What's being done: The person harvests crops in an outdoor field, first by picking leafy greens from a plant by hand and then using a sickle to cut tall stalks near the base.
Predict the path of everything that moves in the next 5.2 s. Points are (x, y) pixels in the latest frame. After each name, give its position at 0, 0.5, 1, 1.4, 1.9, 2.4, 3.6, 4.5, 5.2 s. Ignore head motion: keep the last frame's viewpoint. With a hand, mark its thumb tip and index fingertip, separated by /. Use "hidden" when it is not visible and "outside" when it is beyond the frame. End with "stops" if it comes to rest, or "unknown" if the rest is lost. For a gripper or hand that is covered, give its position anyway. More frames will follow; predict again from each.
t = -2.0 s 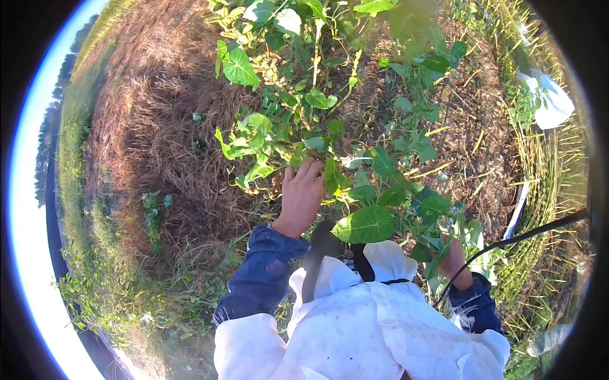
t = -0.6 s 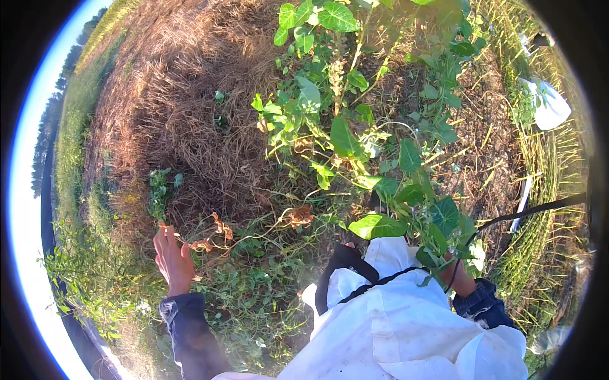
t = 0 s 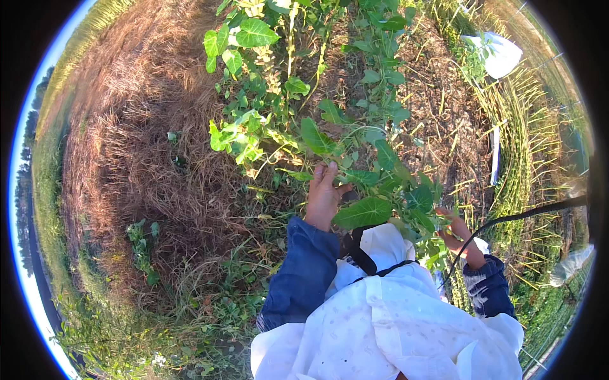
sickle with wooden handle: hidden hidden hidden hidden hidden hidden hidden (451, 234) (380, 229)
stalk wrapped in leafy vine: (304, 152) (295, 164) (290, 175) (287, 178) (275, 179) (268, 184) (287, 186) (243, 217) (167, 252)
left hand: (332, 163)/(333, 162) (330, 182)/(324, 176) (328, 190)/(328, 184) (326, 193)/(320, 184) (319, 203)/(318, 194) (309, 211)/(308, 210) (338, 229)/(344, 219) (287, 247)/(290, 244) (194, 272)/(194, 272)
right hand: (440, 227)/(438, 211) (350, 172)/(356, 167) (495, 128)/(487, 128) (203, 295)/(183, 264) (332, 209)/(331, 205) (334, 218)/(326, 208) (368, 224)/(369, 217) (443, 253)/(444, 248) (386, 258)/(389, 254)

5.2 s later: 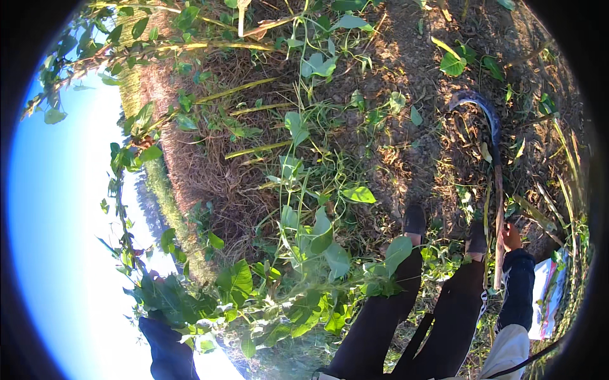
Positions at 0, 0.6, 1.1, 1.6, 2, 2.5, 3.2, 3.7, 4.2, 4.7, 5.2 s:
sickle with wooden handle: (498, 176) (509, 180) (500, 311) (246, 172) (202, 149) (220, 278) (189, 125) hidden (438, 337) (175, 6) (207, 31)
stalk wrapped in leafy vine: (133, 256) (146, 234) (130, 199) (147, 213) (157, 220) (178, 245) (189, 275) (279, 362) (340, 258) hidden hidden
sesame stalk with green pods: (119, 55) (119, 55) (119, 55) (119, 55) (119, 55) (119, 55) (119, 55) (119, 55) (119, 55) (119, 55) (80, 98)
left hand: (150, 273)/(156, 271) (160, 251)/(166, 249) (149, 238)/(152, 236) (154, 281)/(151, 274) (154, 309)/(148, 300) (190, 317)/(185, 309) (222, 352)/(212, 342) outside (331, 348)/(326, 331) (27, 146)/(30, 143) unknown
right hand: (502, 232)/(507, 224) (502, 245)/(507, 238) outside (277, 309)/(299, 311) (199, 168)/(219, 178) outside (201, 145)/(222, 134) unknown

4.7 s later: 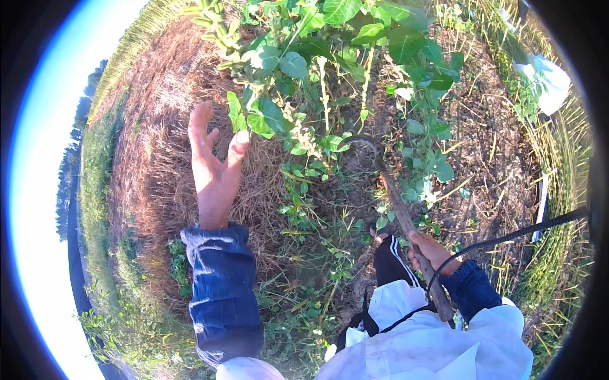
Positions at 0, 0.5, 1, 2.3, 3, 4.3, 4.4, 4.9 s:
sickle with wooden handle: (398, 204) (364, 186) (360, 189) (350, 192) (422, 230) (427, 378) outside outside
sesame stalk with green pods: (257, 81) (225, 100) (217, 149) (224, 256) (202, 259) (542, 286) (523, 334) (471, 323)
left hand: (249, 132)/(204, 104) (247, 37)/(235, 36) (186, 101)/(178, 101) (170, 270)/(166, 274) (169, 288)/(165, 291) (524, 327)/(529, 324) (515, 351)/(521, 346) (461, 368)/(473, 367)
right hand: (412, 230)/(411, 241) (370, 200)/(373, 214) (364, 208)/(365, 219) (364, 206)/(369, 213) (451, 281)/(452, 284) outside outside outside

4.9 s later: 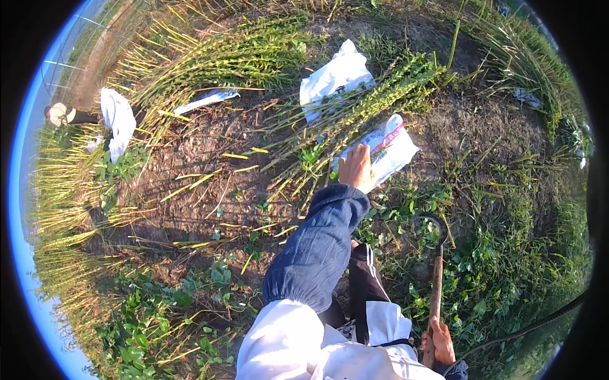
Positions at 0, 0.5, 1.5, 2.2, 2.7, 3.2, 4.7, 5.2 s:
sickle with wooden handle: (438, 274) (337, 217) (215, 338) (236, 346) (229, 313) (255, 311) (186, 288) (199, 290)
tall stalk tangled in broad leaves: (147, 347) (147, 347) (150, 366) (147, 377) outside outside (152, 373) outside
tangled bunch of vines and dry stalks: (162, 304) (162, 304) (162, 304) (162, 304) (162, 304) (162, 304) (162, 304) (148, 364)
left hand: (371, 170)/(365, 147) (280, 336)/(283, 337) (163, 352)/(164, 351) (164, 366)/(173, 369) outside outside (159, 377)/(163, 375) outside
right hand: (435, 317)/(431, 326) (379, 262)/(385, 258) (223, 343)/(231, 343) (246, 353)/(255, 356) (247, 319)/(258, 319) (284, 314)/(295, 313) (210, 297)/(217, 296) (221, 293)/(230, 291)

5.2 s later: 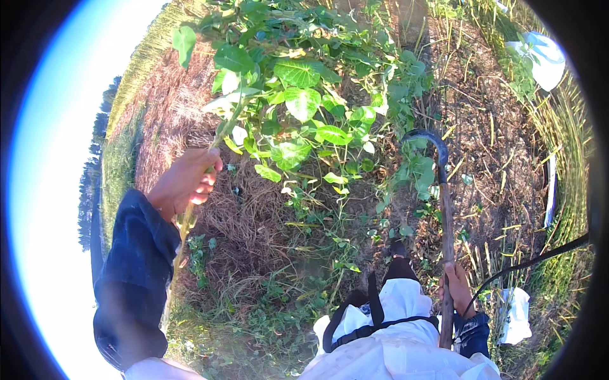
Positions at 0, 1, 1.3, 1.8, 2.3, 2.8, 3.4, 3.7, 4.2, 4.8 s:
sickle with wooden handle: (446, 214) (438, 262) (422, 212) (366, 201) (363, 205) (408, 149) (441, 130) (474, 141) (426, 121) (404, 142)
tall stalk tangled in broad leaves: (228, 123) (311, 264) (298, 255) (282, 261) (245, 213) stops
tangled bunch of vines and dry stalks: (324, 81) (326, 164) (319, 149) (305, 158) (301, 145) (296, 139) (298, 144) (298, 144) (291, 148) (286, 153)
left hand: (219, 153)/(215, 171) (302, 323)/(304, 328) (287, 313)/(284, 315) (306, 305)/(304, 302) (342, 166)/(342, 158) (321, 190)/(318, 190) (320, 191)/(320, 191) (322, 191)/(321, 193) (318, 203)/(320, 197) (314, 198)/(313, 199)
right hand: (448, 263)/(446, 270) (432, 300)/(432, 304) (419, 241)/(420, 245) (386, 259)/(397, 257) (386, 268)/(397, 275) (412, 178)/(419, 185) (451, 149)/(460, 153) (487, 172)/(496, 179) (437, 147)/(441, 153) (423, 151)/(433, 150)

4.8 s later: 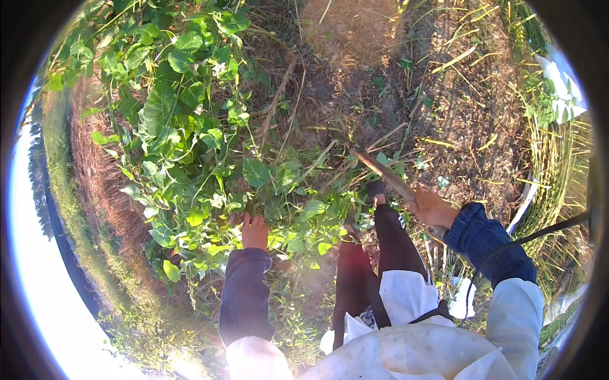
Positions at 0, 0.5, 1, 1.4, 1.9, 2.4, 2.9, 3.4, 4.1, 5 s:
sickle with wooden handle: (385, 175) (442, 217) (364, 115) (338, 82) (403, 98) (395, 120) (344, 146) (398, 185) (271, 156) (376, 229)
tangled bunch of vines and dry stalks: (219, 166) (233, 157) (223, 153) (220, 158) (238, 156) (241, 162) (226, 175) (231, 179) (217, 200) (222, 185)
left hand: (263, 231)/(262, 228) (272, 230)/(272, 226) (263, 229)/(261, 225) (263, 231)/(261, 229) (266, 231)/(267, 230) (265, 241)/(263, 239) (244, 253)/(243, 250) (241, 251)/(238, 245) (237, 271)/(236, 262) (237, 257)/(236, 252)
right hand: (409, 204)/(420, 198) (452, 286)/(460, 284) (384, 159)/(392, 160) (350, 98)/(364, 98) (440, 146)/(449, 138) (433, 163)/(443, 156) (367, 181)/(376, 192) (431, 237)/(440, 235) (280, 175)/(294, 180) (410, 295)/(417, 291)

